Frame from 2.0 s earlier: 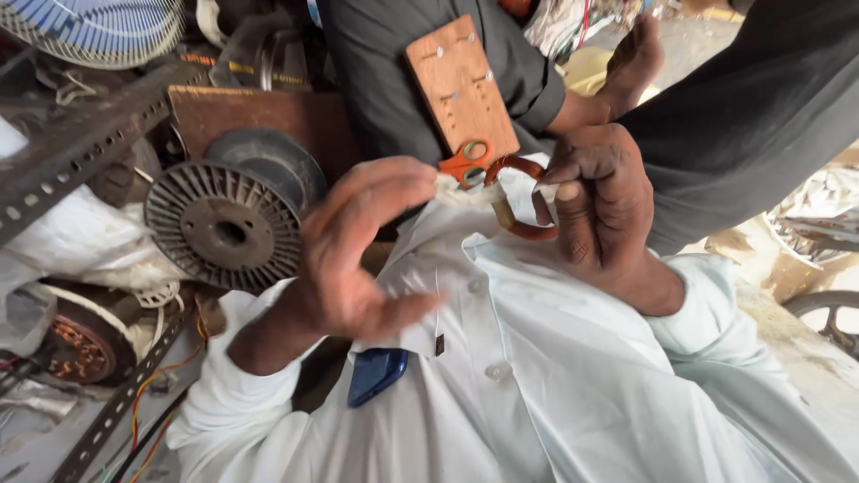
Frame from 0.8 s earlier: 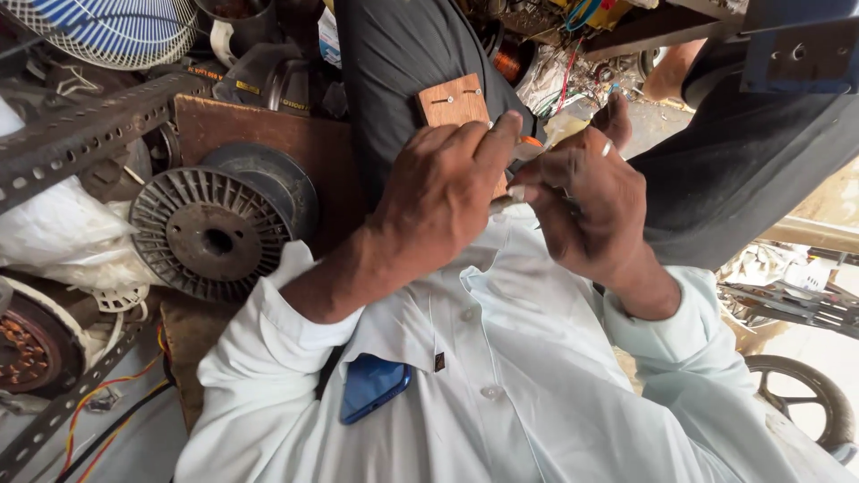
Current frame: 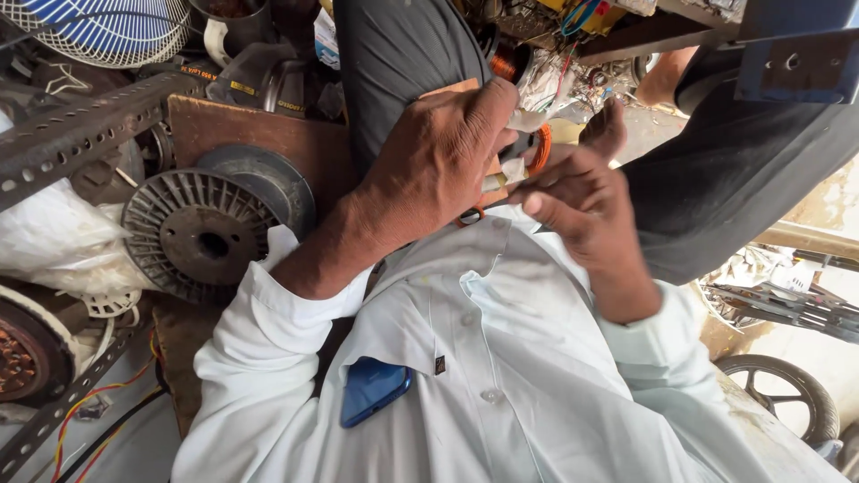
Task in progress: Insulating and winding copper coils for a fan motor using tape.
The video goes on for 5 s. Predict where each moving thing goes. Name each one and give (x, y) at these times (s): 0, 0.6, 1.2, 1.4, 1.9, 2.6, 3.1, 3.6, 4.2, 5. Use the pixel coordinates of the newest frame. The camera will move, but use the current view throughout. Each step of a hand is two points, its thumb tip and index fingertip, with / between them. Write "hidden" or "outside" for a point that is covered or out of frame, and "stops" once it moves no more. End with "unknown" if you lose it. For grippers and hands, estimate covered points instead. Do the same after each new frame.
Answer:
copper wire coil: (514, 153) (520, 146) (517, 135) (510, 134) (510, 143) (505, 151) (505, 156) (512, 180) (525, 156) (516, 157)
left hand: (515, 134)/(499, 113) (521, 128)/(510, 108) (516, 117)/(508, 99) (509, 107)/(494, 94) (513, 128)/(496, 112) (492, 119)/(494, 112) (507, 125)/(506, 119) (518, 157)/(517, 143) (512, 133)/(512, 113) (512, 128)/(505, 116)
right hand: (534, 191)/(544, 155) (533, 172)/(540, 127) (510, 179)/(519, 182) (543, 177)/(568, 153) (503, 169)/(507, 156) (509, 166)/(548, 98) (546, 145)/(545, 122) (536, 134)/(531, 118) (565, 120)/(552, 91) (529, 171)/(544, 103)

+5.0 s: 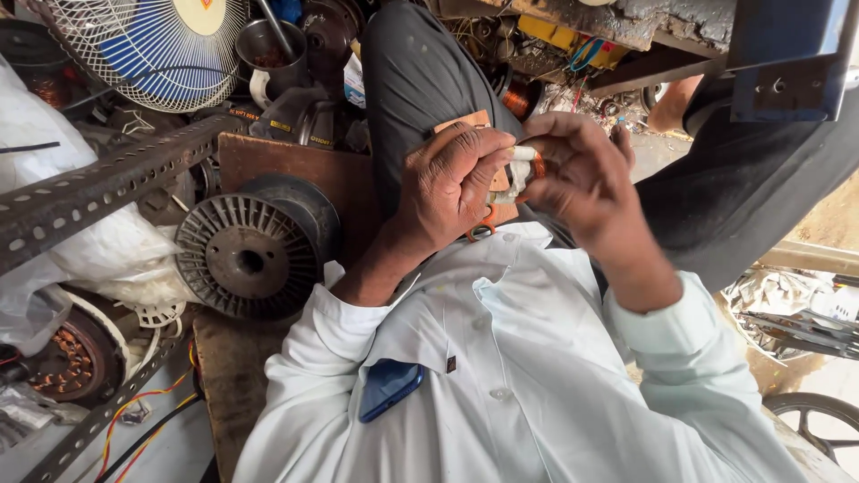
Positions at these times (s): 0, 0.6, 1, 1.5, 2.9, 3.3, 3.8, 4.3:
copper wire coil: (514, 174) (499, 172) (493, 172) (490, 170) (502, 175) (510, 170) (525, 166) (506, 156)
left hand: (509, 149)/(502, 139) (495, 147)/(491, 137) (488, 143)/(484, 133) (488, 145)/(482, 140) (499, 159)/(485, 148) (483, 160)/(508, 129) (520, 167)/(536, 133) (494, 152)/(501, 123)
right hand: (527, 187)/(537, 127) (506, 170)/(515, 157) (503, 164)/(503, 160) (506, 124)/(509, 123) (497, 126)/(507, 145) (525, 126)/(523, 127) (535, 115)/(535, 140) (607, 51)/(602, 64)

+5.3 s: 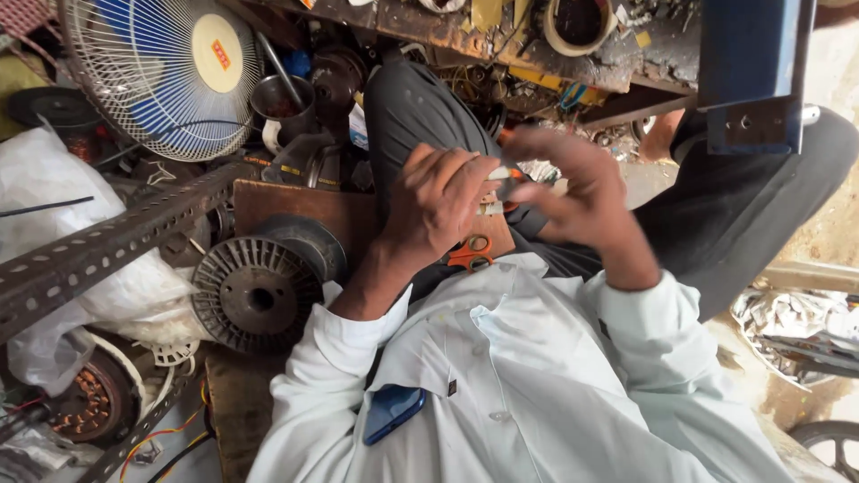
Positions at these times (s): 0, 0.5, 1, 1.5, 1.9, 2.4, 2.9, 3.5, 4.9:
copper wire coil: (495, 189) (506, 196) (456, 158) (432, 98) (474, 80) (463, 73) (440, 92) (385, 66) (494, 130)
roll of masking tape: (578, 21) (578, 21) (573, 32) (571, 60) (521, 132) (517, 151) (550, 122) (593, 52) (627, 31)
strip of masking tape: hidden hidden hidden hidden hidden hidden (507, 148) (489, 156) (520, 179)
left hand: (484, 179)/(487, 159) (490, 204)/(485, 189) (428, 165)/(436, 148) (457, 137)/(462, 107) (533, 155)/(537, 109) (496, 128)/(493, 120) (490, 159)/(486, 154) (443, 158)/(443, 155) (500, 177)/(486, 123)
right hand: (526, 178)/(529, 137) (520, 188)/(520, 171) (571, 76)/(584, 44) (591, 52)/(584, 59) (573, 125)/(520, 125) (522, 202)/(527, 165) (541, 150)/(541, 156) (585, 68)/(588, 73) (540, 166)/(526, 164)

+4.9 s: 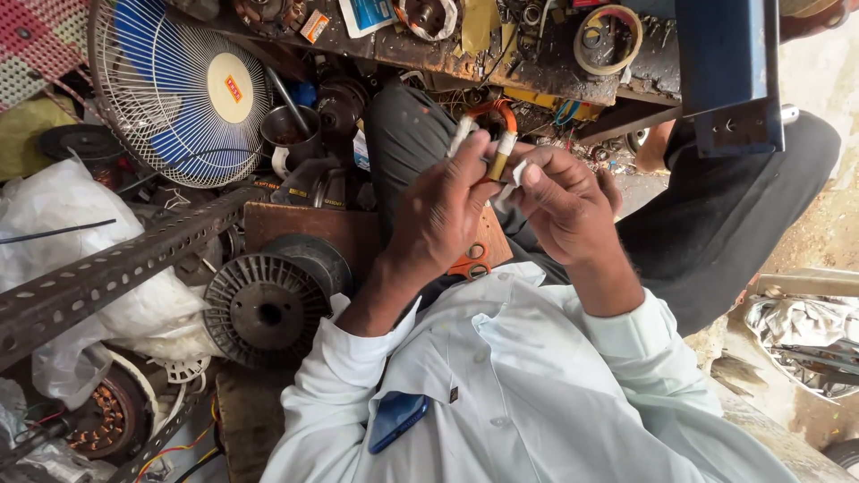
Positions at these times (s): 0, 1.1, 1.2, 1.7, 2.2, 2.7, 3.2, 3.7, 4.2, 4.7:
copper wire coil: (485, 140) (484, 160) (484, 159) (482, 156) (487, 157) (488, 174) (489, 192) (500, 214) (486, 207) (486, 209)
strip of masking tape: (511, 185) (513, 183) (507, 180) (505, 175) (506, 167) (491, 174) (499, 189) (513, 189) (499, 190) (499, 201)
left hand: (494, 184)/(476, 133) (486, 189)/(482, 183) (488, 192)/(489, 184) (485, 206)/(495, 188) (485, 196)/(499, 173) (483, 183)/(483, 157) (490, 200)/(487, 180) (502, 226)/(496, 214) (484, 200)/(474, 191) (489, 204)/(478, 194)
right hand: (530, 173)/(518, 171) (525, 187)/(520, 195) (521, 183)/(515, 190) (517, 176)/(516, 184) (514, 178)/(508, 176) (496, 187)/(495, 180) (497, 192)/(503, 169) (516, 213)/(510, 208) (498, 203)/(505, 191) (502, 218)/(498, 198)

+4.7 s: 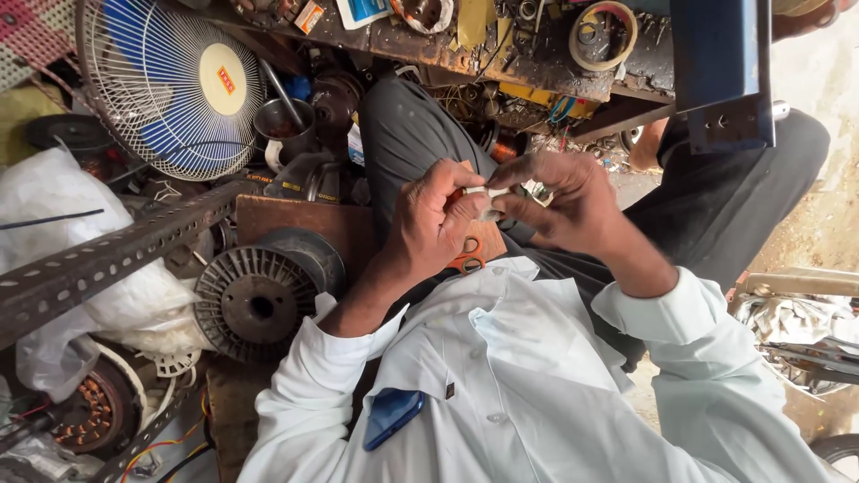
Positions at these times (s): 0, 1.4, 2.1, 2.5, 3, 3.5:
copper wire coil: (485, 200) (478, 200) (536, 164) (542, 162) (530, 175) (517, 209)
left hand: (487, 195)/(476, 184) (479, 197)/(475, 189) (464, 174)/(463, 144) (479, 193)/(474, 156) (518, 210)/(513, 164) (501, 239)/(470, 212)
right hand: (500, 210)/(496, 189) (494, 206)/(490, 192) (560, 159)/(546, 139) (562, 158)/(556, 138) (557, 164)/(546, 141) (516, 264)/(533, 220)

